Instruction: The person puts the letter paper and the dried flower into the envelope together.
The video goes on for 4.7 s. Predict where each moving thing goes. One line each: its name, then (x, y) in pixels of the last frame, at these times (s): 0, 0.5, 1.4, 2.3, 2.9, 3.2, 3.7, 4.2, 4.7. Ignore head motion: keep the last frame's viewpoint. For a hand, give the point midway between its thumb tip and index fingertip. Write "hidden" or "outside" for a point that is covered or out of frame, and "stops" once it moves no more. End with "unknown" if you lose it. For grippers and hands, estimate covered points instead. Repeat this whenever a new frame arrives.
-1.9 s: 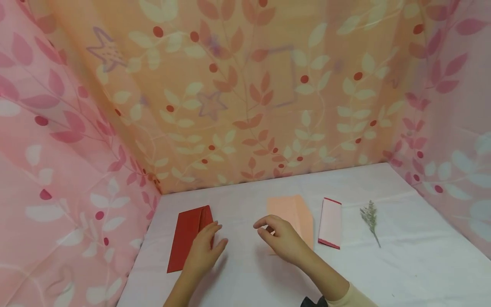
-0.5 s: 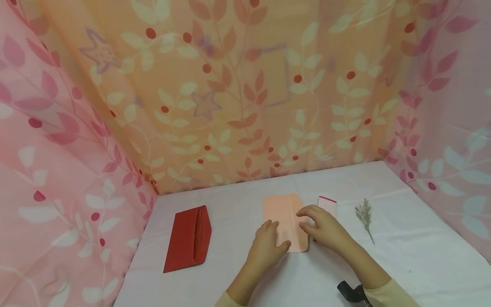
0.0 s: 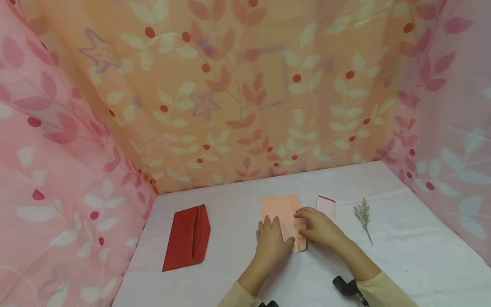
folded white letter paper with red edges: (325, 218) (325, 218) (325, 218) (325, 218) (323, 221) (321, 220) (321, 218) (320, 208) (309, 221)
right hand: (298, 225) (299, 229) (298, 231) (308, 215) (330, 230) (329, 228) (329, 219) (329, 209) (318, 219)

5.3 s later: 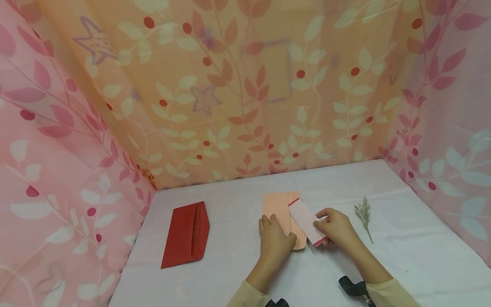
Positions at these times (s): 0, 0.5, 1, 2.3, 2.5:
folded white letter paper with red edges: (308, 222) (305, 221) (303, 222) (296, 217) (295, 218)
right hand: (316, 221) (310, 218) (308, 225) (302, 229) (301, 230)

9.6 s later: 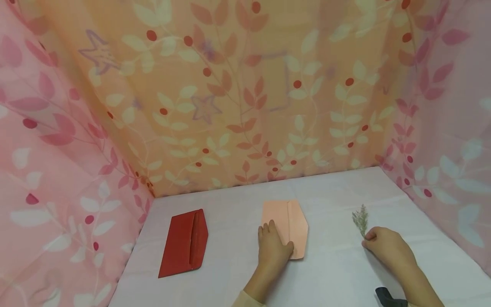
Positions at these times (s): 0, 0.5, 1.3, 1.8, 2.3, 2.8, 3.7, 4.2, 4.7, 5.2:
dried flower sprig: (361, 224) (359, 221) (361, 212) (348, 206) (325, 206) (309, 207) (297, 213) (295, 214) stops
right hand: (365, 243) (366, 236) (367, 226) (348, 224) (324, 225) (307, 225) (294, 227) (293, 229) (288, 231) (287, 229)

